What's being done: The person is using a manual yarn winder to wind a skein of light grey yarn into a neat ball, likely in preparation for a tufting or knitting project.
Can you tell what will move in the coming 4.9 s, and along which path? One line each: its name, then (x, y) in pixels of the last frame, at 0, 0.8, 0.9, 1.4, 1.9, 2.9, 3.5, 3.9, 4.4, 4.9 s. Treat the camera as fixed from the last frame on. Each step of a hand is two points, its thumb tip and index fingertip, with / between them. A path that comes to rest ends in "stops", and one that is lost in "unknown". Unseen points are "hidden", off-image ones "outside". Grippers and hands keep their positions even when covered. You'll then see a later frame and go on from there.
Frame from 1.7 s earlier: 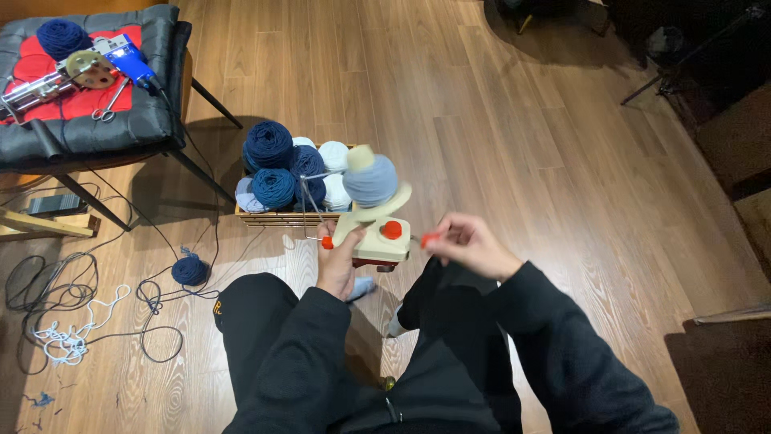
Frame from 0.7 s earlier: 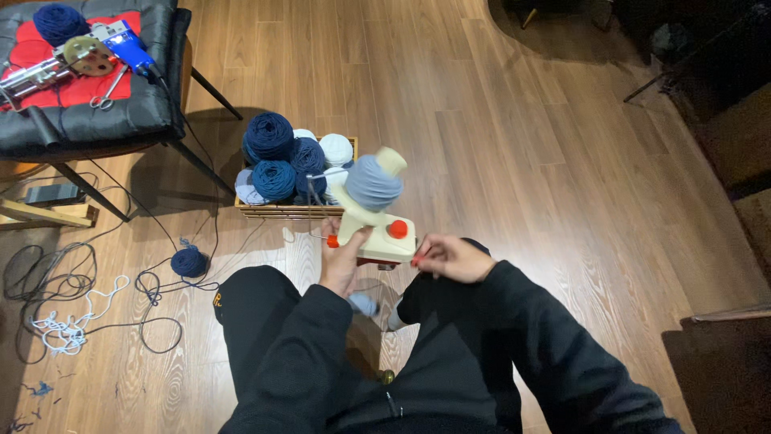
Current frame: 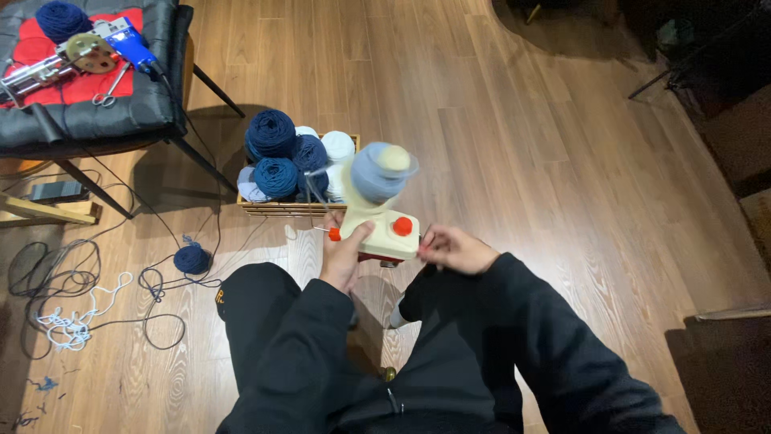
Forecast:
cream and red hand-crank yarn winder with light grey yarn: (378, 222) (376, 221) (378, 225) (387, 229) (387, 234) (386, 230) (375, 224) (355, 221) (367, 227) (356, 225)
left hand: (376, 222)/(344, 221) (370, 221)/(342, 223) (369, 225)/(344, 226) (377, 227)/(348, 227) (380, 232)/(349, 230) (378, 231)/(347, 228) (366, 227)/(340, 225) (346, 224)/(320, 226) (356, 228)/(333, 228) (348, 227)/(322, 229)
right hand: (418, 259)/(418, 248) (420, 264)/(418, 256) (424, 258)/(422, 251) (426, 257)/(422, 251) (442, 222)/(443, 214) (443, 219)/(447, 210) (426, 225)/(430, 218) (408, 254)/(408, 249) (424, 208)/(426, 198) (405, 268)/(403, 261)

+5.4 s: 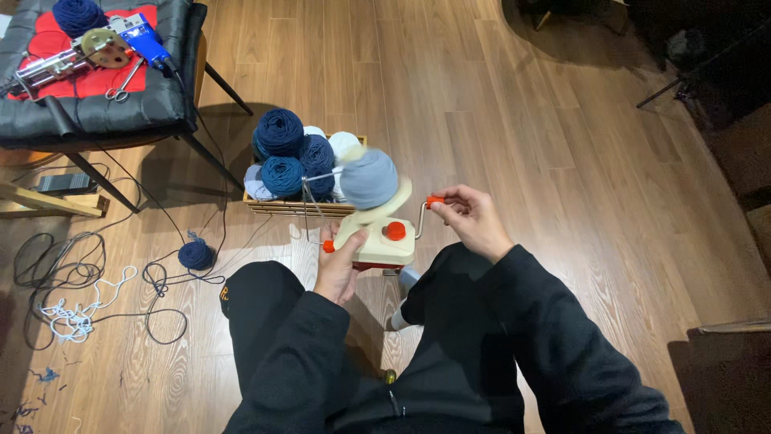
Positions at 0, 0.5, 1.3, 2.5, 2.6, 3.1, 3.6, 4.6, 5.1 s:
cream and red hand-crank yarn winder with light grey yarn: (375, 227) (367, 225) (368, 234) (357, 221) (360, 223) (350, 219) stops
left hand: (364, 229)/(340, 230) (361, 226)/(334, 227) (364, 235)/(336, 237) (348, 225)/(322, 226) (354, 227)/(324, 229) (341, 220)/(315, 223) (345, 221)/(323, 223) (348, 219)/(323, 222) (347, 214)/(321, 217)
right hand: (430, 205)/(433, 193) (414, 265)/(415, 256) (410, 269)/(410, 264) (408, 228)/(409, 221) (413, 210)/(415, 204) (400, 259)/(398, 253) (413, 223)/(414, 217) (404, 259)/(404, 253) (413, 214)/(414, 208)

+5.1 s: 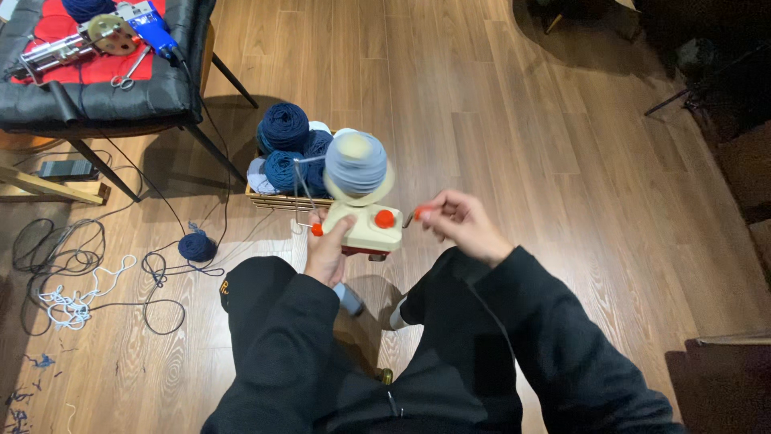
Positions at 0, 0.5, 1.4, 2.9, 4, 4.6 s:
right hand: (421, 217)/(423, 211) (418, 216)/(420, 210) (430, 196)/(432, 188) (419, 213)/(415, 209) (409, 251)/(409, 243) (410, 232)/(410, 230)

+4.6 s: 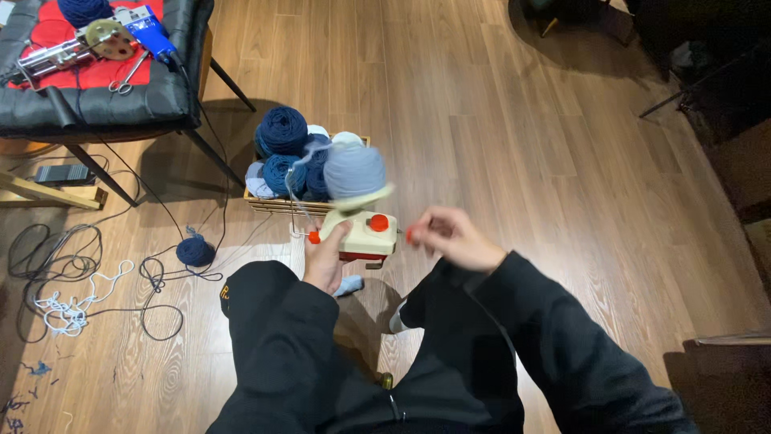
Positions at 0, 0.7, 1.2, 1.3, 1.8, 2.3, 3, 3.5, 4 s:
cream and red hand-crank yarn winder with light grey yarn: (358, 221) (372, 230) (363, 228) (361, 229) (370, 232) (368, 234) (376, 231) (371, 230) (361, 227)
left hand: (348, 222)/(326, 226) (363, 229)/(337, 232) (352, 227)/(325, 229) (352, 227)/(325, 229) (366, 230)/(335, 231) (361, 231)/(334, 231) (367, 231)/(341, 230) (365, 229)/(336, 228) (353, 227)/(327, 229)
right hand: (410, 234)/(410, 233) (428, 208)/(425, 201) (418, 246)/(414, 234) (416, 261)/(412, 244) (415, 260)/(413, 261) (420, 248)/(422, 243) (436, 208)/(436, 205) (416, 260)/(415, 256) (410, 272)/(409, 264)

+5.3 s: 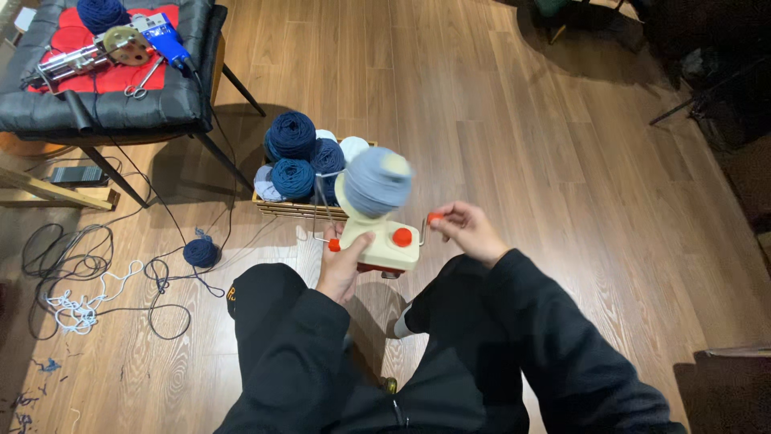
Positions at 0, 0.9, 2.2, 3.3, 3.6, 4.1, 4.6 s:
right hand: (430, 223)/(432, 215) (438, 212)/(439, 204) (414, 287)/(414, 276) (435, 222)/(438, 213) (419, 272)/(419, 265) (433, 222)/(433, 216) (427, 253)/(425, 259)

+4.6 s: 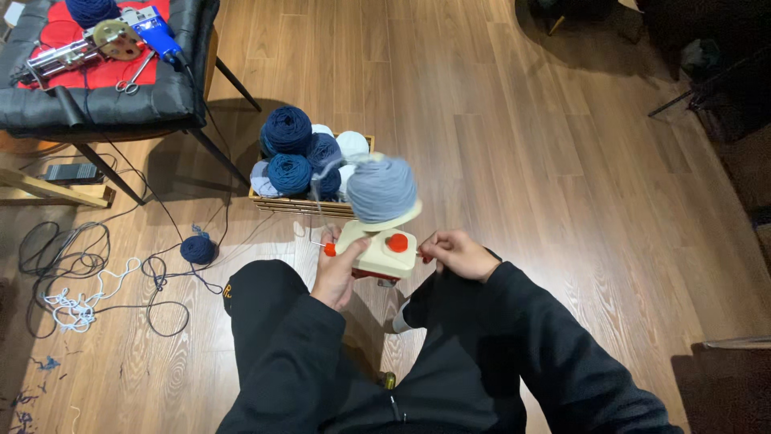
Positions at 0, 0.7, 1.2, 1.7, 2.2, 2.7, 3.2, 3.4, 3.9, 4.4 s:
right hand: (422, 248)/(420, 254) (431, 240)/(430, 232) (425, 262)/(427, 261) (419, 290)/(418, 290) (439, 220)/(436, 221) (421, 274)/(418, 276) (419, 264)/(415, 262) (411, 291)/(410, 292) (437, 226)/(432, 227) (420, 265)/(415, 271)

